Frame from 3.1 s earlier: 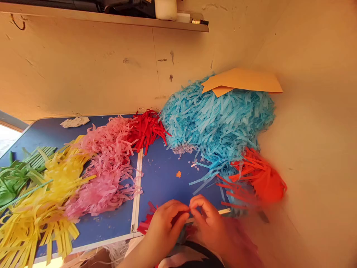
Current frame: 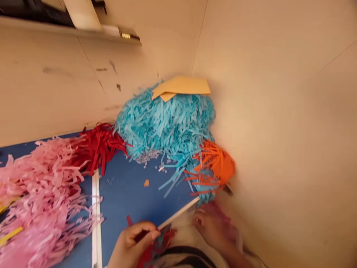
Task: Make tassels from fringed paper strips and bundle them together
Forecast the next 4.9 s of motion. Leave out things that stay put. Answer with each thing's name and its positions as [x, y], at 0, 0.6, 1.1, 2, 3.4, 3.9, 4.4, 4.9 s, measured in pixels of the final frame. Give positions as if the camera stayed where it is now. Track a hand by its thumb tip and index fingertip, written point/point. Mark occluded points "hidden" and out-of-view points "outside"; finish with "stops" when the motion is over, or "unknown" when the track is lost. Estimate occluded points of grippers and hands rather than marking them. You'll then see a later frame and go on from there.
red paper tassel: [148, 252] outside [127, 267] [141, 258] outside stops
pink paper tassel: hidden hidden hidden hidden hidden [34, 179] outside [120, 262]
thin white ribbon: hidden hidden hidden [147, 217] hidden hidden [154, 172] [129, 201]
left hand: [156, 235]/[152, 247] [153, 229]/[149, 243] [137, 236]/[136, 245] [137, 231]/[139, 226] outside [56, 179]/[67, 177] outside [122, 222]/[125, 225]
right hand: [195, 220]/[193, 225] [191, 223]/[185, 222] [186, 226]/[186, 235] [151, 213]/[151, 222] unknown

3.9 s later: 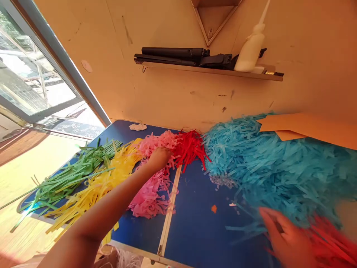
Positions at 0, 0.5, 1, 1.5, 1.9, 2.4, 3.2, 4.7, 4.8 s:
pink paper tassel: [163, 149] [156, 130] outside outside outside outside outside stops
thin white ribbon: hidden [248, 206] [225, 220] [226, 234] [229, 229] [223, 230] [224, 243] [228, 250] [228, 250]
left hand: [171, 155]/[174, 157] [157, 129]/[159, 125] [222, 239]/[215, 239] [232, 254]/[223, 255] [218, 242]/[223, 247] [225, 247]/[220, 249] [221, 244]/[215, 238] [227, 251]/[220, 247] [228, 253]/[218, 248]
right hand: [263, 212]/[260, 212] [256, 216]/[255, 208] [227, 237]/[221, 231] [230, 247]/[226, 251] [232, 242]/[225, 242] [229, 241]/[223, 249] [232, 255]/[228, 246] [234, 257]/[231, 255] [232, 256]/[228, 250]

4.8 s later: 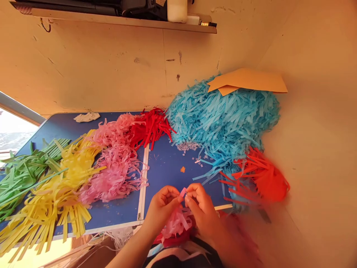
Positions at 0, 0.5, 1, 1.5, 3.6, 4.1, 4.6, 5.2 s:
yellow fringed paper sheet: hidden hidden hidden hidden [64, 189] [67, 188] [35, 185] [90, 157]
left hand: [184, 196]/[179, 197] [185, 206]/[183, 201] [182, 196]/[179, 192] [185, 198]/[185, 199] [71, 167]/[76, 168] [71, 165]/[67, 164] [12, 168]/[11, 177] [103, 165]/[102, 155]
right hand: [189, 197]/[186, 195] [192, 200]/[191, 199] [192, 196]/[191, 195] [189, 198]/[188, 199] unknown

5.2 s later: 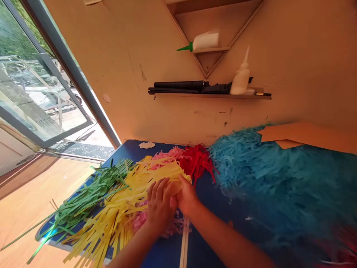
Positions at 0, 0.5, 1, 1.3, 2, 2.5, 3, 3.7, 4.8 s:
yellow fringed paper sheet: [162, 181] [205, 212] [207, 224] [214, 232] [217, 242] [223, 234] [235, 240] [228, 238] [230, 237]
left hand: [170, 191]/[172, 181] [211, 226]/[219, 225] [221, 247]/[230, 242] [221, 249]/[226, 247] [207, 255]/[219, 250] [203, 235]/[217, 227] [219, 237]/[231, 237] [216, 263]/[225, 240] [216, 227]/[212, 236]
right hand: [177, 172]/[172, 175] [257, 245]/[251, 237] [230, 237]/[227, 240] [231, 251]/[230, 258] [235, 264]/[229, 219] unknown

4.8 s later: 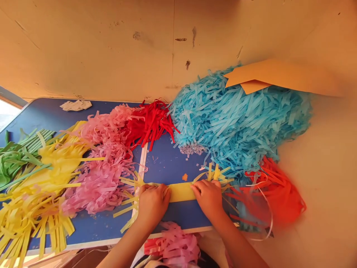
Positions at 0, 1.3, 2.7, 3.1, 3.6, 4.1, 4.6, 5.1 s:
yellow fringed paper sheet: [180, 192] [178, 189] [177, 185] [177, 181] stops
left hand: [167, 188]/[164, 194] [164, 194]/[169, 195] [168, 188]/[171, 189] [171, 182]/[170, 186] [163, 184]/[166, 186] [164, 184]/[166, 186] [163, 181]/[161, 183] [170, 185]/[171, 186]
right hand: [194, 182]/[196, 191] [188, 200]/[186, 189] [185, 188]/[183, 188] [182, 183]/[183, 183] [192, 181]/[190, 182] [191, 181]/[192, 184] [192, 176]/[195, 181] [182, 179]/[183, 183]

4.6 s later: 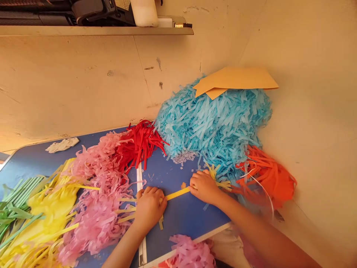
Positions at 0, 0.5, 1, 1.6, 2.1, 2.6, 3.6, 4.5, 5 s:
yellow fringed paper sheet: [178, 194] [177, 194] [177, 197] [178, 195] [178, 195] [177, 236] [177, 244] [177, 233] [172, 222]
left hand: [163, 197]/[162, 200] [171, 199]/[172, 199] [170, 199]/[174, 200] [168, 196]/[167, 199] [173, 199]/[178, 199] [164, 233]/[171, 231] [170, 223]/[176, 221] [181, 213]/[183, 215] [187, 220]/[188, 219]
right hand: [190, 184]/[194, 188] [181, 190]/[183, 194] [183, 192]/[182, 195] [189, 188]/[192, 192] [183, 193]/[184, 196] [177, 229]/[171, 230] [168, 225]/[172, 221] [188, 212]/[183, 204] [191, 219]/[187, 211]

